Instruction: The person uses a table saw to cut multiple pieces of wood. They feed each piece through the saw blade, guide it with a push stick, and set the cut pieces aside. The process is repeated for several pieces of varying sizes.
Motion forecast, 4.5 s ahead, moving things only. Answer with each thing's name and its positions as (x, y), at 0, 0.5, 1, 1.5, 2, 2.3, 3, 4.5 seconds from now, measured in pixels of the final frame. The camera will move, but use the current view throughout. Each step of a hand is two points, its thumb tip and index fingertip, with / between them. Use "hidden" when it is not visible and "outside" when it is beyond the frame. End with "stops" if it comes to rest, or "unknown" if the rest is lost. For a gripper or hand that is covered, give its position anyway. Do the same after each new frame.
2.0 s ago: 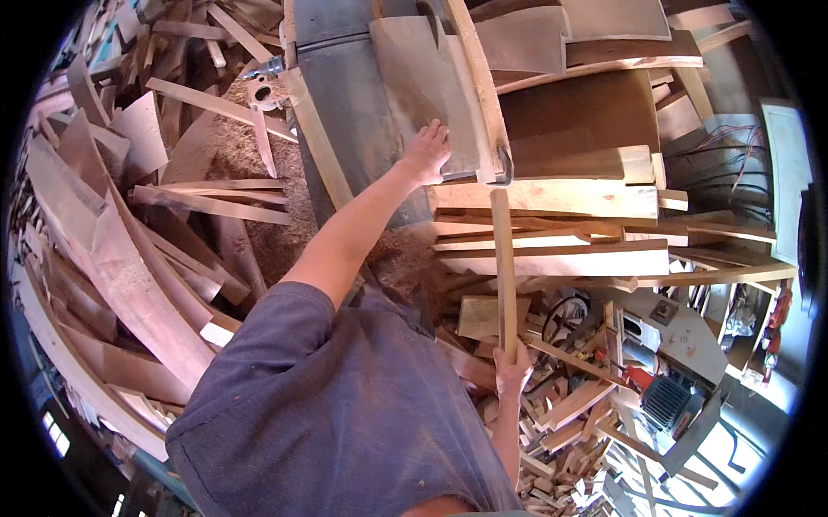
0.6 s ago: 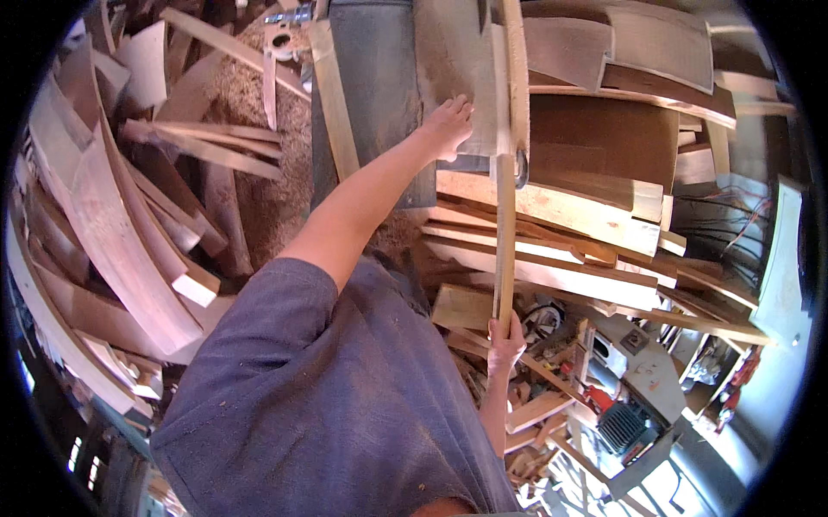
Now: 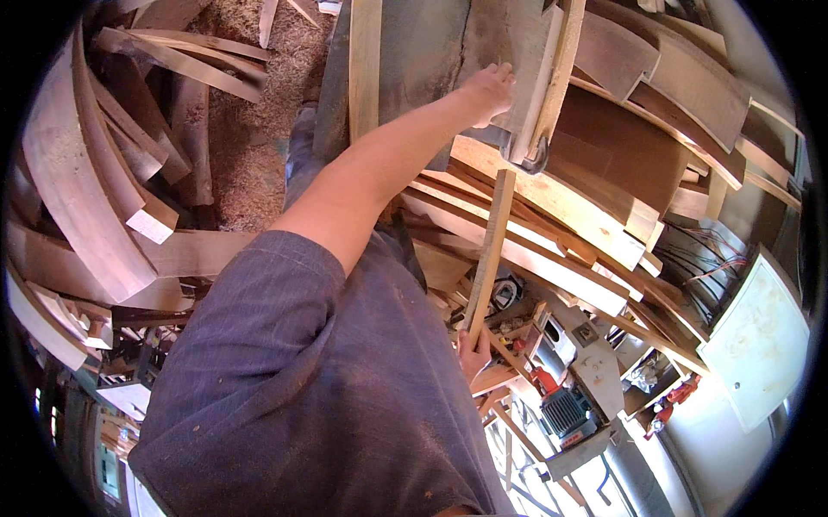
wide wooden board: (502, 45) (501, 38) (503, 23) (504, 13) (507, 7) (509, 2) outside outside
long wooden push stick: (490, 258) (496, 233) (494, 218) (494, 209) (500, 201) (501, 194) (507, 186) (495, 175)
left hand: (478, 111)/(494, 98) (475, 110)/(493, 91) (467, 112)/(489, 85) (466, 103)/(486, 79) (469, 94)/(488, 70) (471, 88)/(489, 62) (472, 75)/(492, 50) (474, 71)/(489, 39)
right hand: (462, 331)/(477, 323) (473, 303)/(488, 295) (472, 291)/(488, 281) (474, 283)/(487, 273) (477, 274)/(490, 264) (477, 268)/(491, 258) (481, 259)/(496, 249) (466, 255)/(488, 247)

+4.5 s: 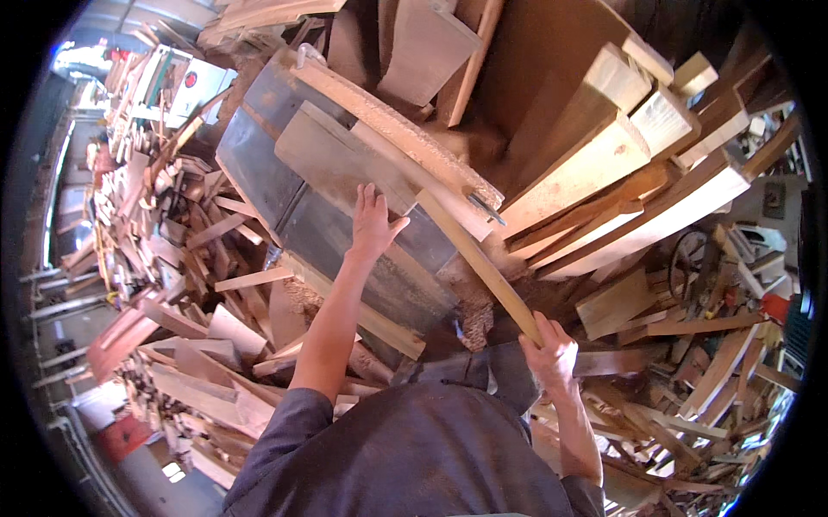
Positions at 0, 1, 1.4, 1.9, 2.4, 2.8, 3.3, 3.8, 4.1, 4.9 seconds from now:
wide wooden board: (343, 163) (339, 167) (335, 162) (332, 165) (328, 158) (323, 155) (318, 151) (311, 146) (308, 144) (298, 135)
long wooden push stick: (480, 266) (466, 271) (478, 266) (488, 254) (482, 241) (472, 234) (464, 228) (455, 217) (446, 213) (419, 192)
left hand: (404, 221)/(380, 198) (388, 231)/(366, 208) (398, 225)/(376, 201) (411, 212)/(385, 190) (402, 202)/(380, 182) (397, 198)/(376, 180) (390, 191)/(368, 173) (383, 186)/(361, 167) (378, 182)/(356, 164) (360, 167)/(346, 153)
right hand: (525, 339)/(538, 314) (521, 344)/(528, 316) (527, 336)/(538, 309) (528, 327)/(536, 303) (524, 314)/(531, 289) (516, 308)/(522, 285) (510, 301)/(514, 277) (504, 288)/(507, 265) (495, 281)/(498, 259) (467, 252)/(470, 229)

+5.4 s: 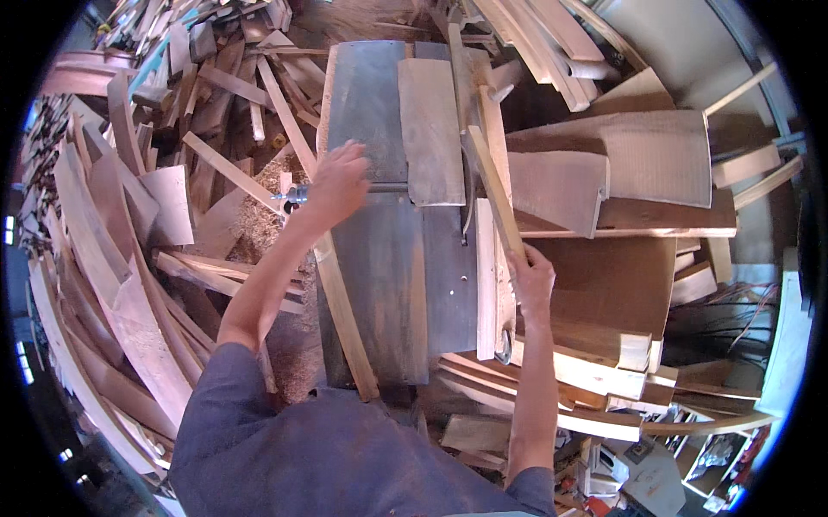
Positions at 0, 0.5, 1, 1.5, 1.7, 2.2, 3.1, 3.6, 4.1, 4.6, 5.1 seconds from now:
wide wooden board: (431, 129) (431, 129) (431, 129) (431, 129) (431, 129) (431, 129) (431, 129) (431, 129) (431, 133) (418, 142) (359, 105)
long wooden push stick: (497, 194) (578, 221) hidden hidden hidden (551, 417) (539, 386) (432, 390) (391, 391) (393, 400) (400, 398)
narrow wooden strip: (459, 78) (459, 78) (459, 78) (457, 64) (459, 57) (387, 113) (389, 320) (386, 313) stops
left hand: (363, 181)/(365, 168) (356, 115)/(355, 102) (458, 89)/(452, 86) (467, 85)/(462, 81) (466, 72)/(461, 74) (372, 108)/(397, 110) (394, 313)/(375, 301) (368, 180)/(357, 160) (441, 102)/(421, 86) (447, 101)/(429, 77) (349, 88)/(335, 80)
right hand: (510, 253)/(517, 245) (586, 310)/(594, 301) unknown

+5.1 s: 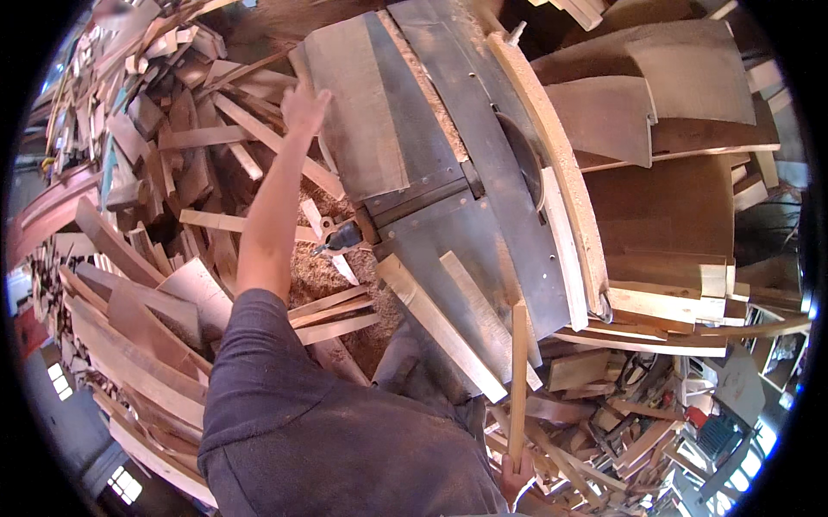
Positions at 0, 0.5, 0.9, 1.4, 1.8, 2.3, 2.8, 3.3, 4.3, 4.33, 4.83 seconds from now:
wide wooden board: (356, 103) (351, 106) (346, 104) (338, 116) (358, 220) (514, 356) (549, 354) (555, 362) (573, 285) (572, 279) (571, 278)
long wooden push stick: (519, 385) (522, 383) (519, 382) (525, 379) (530, 376) (586, 377) (609, 386) (616, 389) (621, 388) (619, 389) (603, 388)
left hand: (333, 89)/(311, 85) (369, 111)/(327, 107) (384, 124)/(334, 98) (330, 112)/(326, 117) (321, 211)/(339, 199) (475, 346)/(493, 325) (532, 349)/(533, 338) (533, 350)/(540, 339) (517, 267)/(534, 272) (515, 261)/(533, 266) (511, 259)/(534, 265)
right hand: (509, 459)/(520, 446) (511, 454)/(522, 442) (508, 455)/(520, 442) (518, 452)/(533, 438) (539, 440)/(547, 425) (574, 430)/(578, 423) (582, 436)/(582, 433) (584, 440)/(583, 434) (582, 438)/(583, 432) (581, 438)/(582, 433) (568, 438)/(570, 436)

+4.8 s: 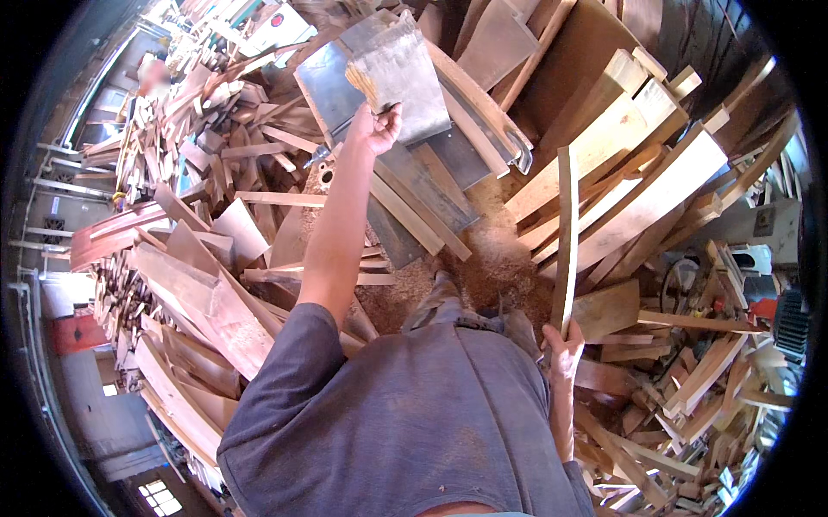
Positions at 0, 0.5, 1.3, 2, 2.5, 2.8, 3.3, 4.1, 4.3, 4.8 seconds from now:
wide wooden board: (399, 85) (399, 120) (431, 196) (452, 202) (448, 202) (444, 200) (377, 209) (293, 240) (283, 252) (273, 275)
long wooden push stick: (568, 243) (535, 239) (494, 185) (556, 239) (558, 234) (560, 229) (536, 216) (439, 220) (414, 224) (339, 274)
left hand: (370, 96)/(390, 98) (374, 130)/(391, 133) (403, 199)/(422, 201) (424, 211)/(442, 213) (440, 207)/(447, 213) (440, 208)/(437, 211) (379, 225)/(371, 219) (281, 253)/(297, 242) (270, 262)/(284, 250) (265, 284)/(271, 273)
right hand: (548, 326)/(553, 328) (539, 323)/(549, 311) (513, 248)/(522, 237) (555, 321)/(568, 315) (559, 315)/(570, 305) (558, 316)/(574, 304) (556, 303)/(569, 286) (479, 307)/(491, 289) (466, 311)/(475, 291) (435, 322)/(415, 296)

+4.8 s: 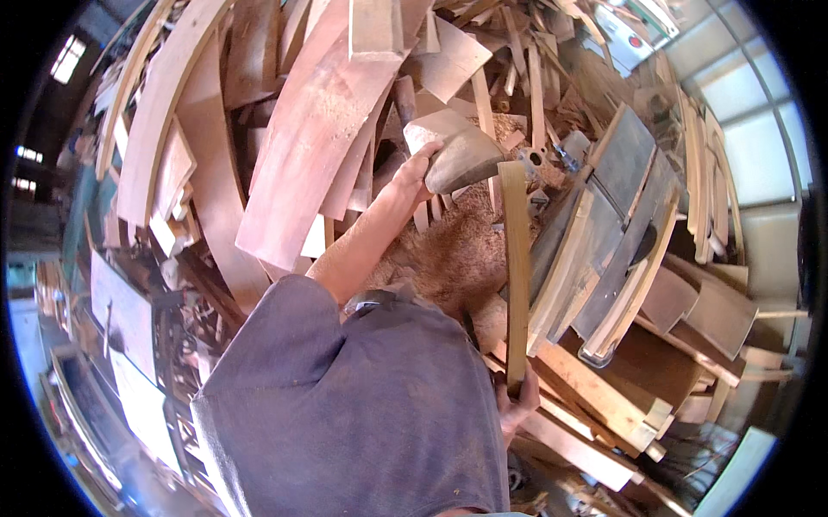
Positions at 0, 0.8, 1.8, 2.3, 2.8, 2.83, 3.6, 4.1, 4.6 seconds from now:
wide wooden board: (453, 150) (427, 171) (383, 246) (385, 243) (443, 233) (450, 234) (582, 318) (572, 333) (574, 314)
long wooden push stick: (519, 274) (512, 284) (333, 64) (344, 78) stops
left hand: (438, 141)/(452, 144) (411, 166)/(424, 165) (381, 256)/(392, 246) (373, 242)/(387, 243) (434, 233)/(443, 239) (440, 235)/(448, 239) (573, 320)/(571, 315) (548, 356)/(533, 349) (580, 309)/(577, 289)
right hand: (504, 381)/(523, 359) (526, 380)/(539, 356) (351, 101)/(359, 83) (383, 124)/(398, 106) (488, 259)/(459, 261) (488, 264)/(462, 265) (571, 367)/(562, 349) (554, 392)/(546, 389) (549, 370)/(540, 367)

